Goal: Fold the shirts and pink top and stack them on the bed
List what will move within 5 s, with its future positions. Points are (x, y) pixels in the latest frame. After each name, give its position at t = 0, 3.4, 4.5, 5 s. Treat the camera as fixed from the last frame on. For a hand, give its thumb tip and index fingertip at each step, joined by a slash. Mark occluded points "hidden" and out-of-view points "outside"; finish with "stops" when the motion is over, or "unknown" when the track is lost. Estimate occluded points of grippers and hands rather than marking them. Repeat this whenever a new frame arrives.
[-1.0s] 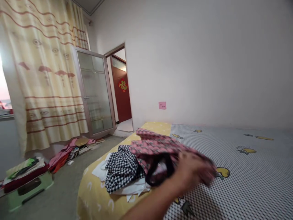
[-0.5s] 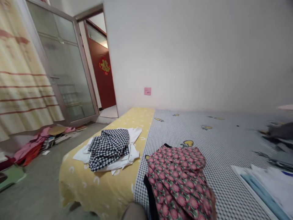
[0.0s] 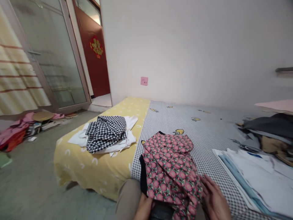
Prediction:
pink floral top with black trim: (171, 171) (168, 161) (161, 167) (165, 164)
left hand: (155, 190)/(153, 184) (140, 119)/(141, 116) (133, 186)/(133, 184) unknown
right hand: (204, 179)/(203, 177) (221, 127)/(230, 124) unknown

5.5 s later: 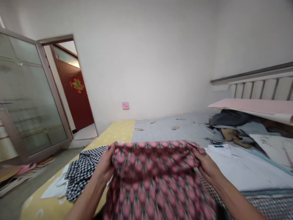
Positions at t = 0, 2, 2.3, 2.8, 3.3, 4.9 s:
pink floral top with black trim: (158, 180) (160, 176) (160, 176) (160, 176) (160, 176) (170, 210)
left hand: (118, 142)/(121, 142) (139, 190)/(144, 179) (148, 175)/(147, 168) (143, 156)/(141, 151) (138, 161)/(139, 156) outside
right hand: (189, 149)/(186, 148) (180, 190)/(175, 182) (160, 171)/(159, 164) (172, 152)/(172, 148) (174, 156)/(168, 154) outside

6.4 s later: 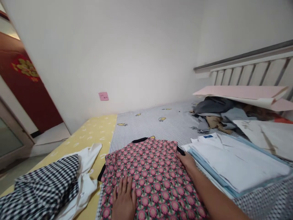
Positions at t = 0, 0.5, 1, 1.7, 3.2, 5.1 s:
left hand: (129, 191)/(131, 178) (130, 192)/(131, 178) (134, 192)/(134, 180) (139, 193)/(135, 181) (135, 191)/(131, 181) (113, 164)/(109, 159)
right hand: (176, 152)/(179, 155) (181, 150)/(178, 143) (149, 161)/(148, 154) (124, 173)/(122, 165) (150, 188)/(147, 176) (152, 189)/(147, 178)

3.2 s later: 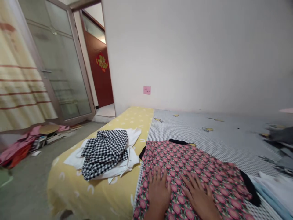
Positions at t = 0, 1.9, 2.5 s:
left hand: (171, 181)/(167, 171) (151, 149)/(147, 143) unknown

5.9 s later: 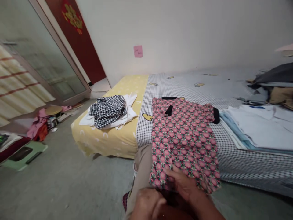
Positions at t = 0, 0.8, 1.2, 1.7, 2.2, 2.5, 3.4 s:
pink floral top with black trim: (183, 141) (181, 142) (180, 140) (180, 125) (179, 120) (183, 117) (184, 124)
left hand: (163, 197)/(164, 204) (143, 184)/(145, 169) unknown
right hand: (163, 167)/(162, 161) (161, 168)/(160, 169) (161, 177)/(158, 171) (177, 118)/(176, 118) (167, 106)/(170, 108) (175, 110)/(174, 108) (153, 105)/(153, 101)

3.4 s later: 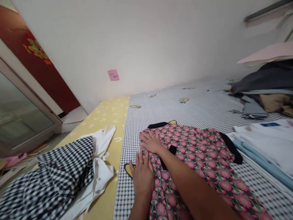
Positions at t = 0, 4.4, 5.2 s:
pink floral top with black trim: (195, 171) hidden outside
right hand: (140, 143)/(139, 135) outside outside

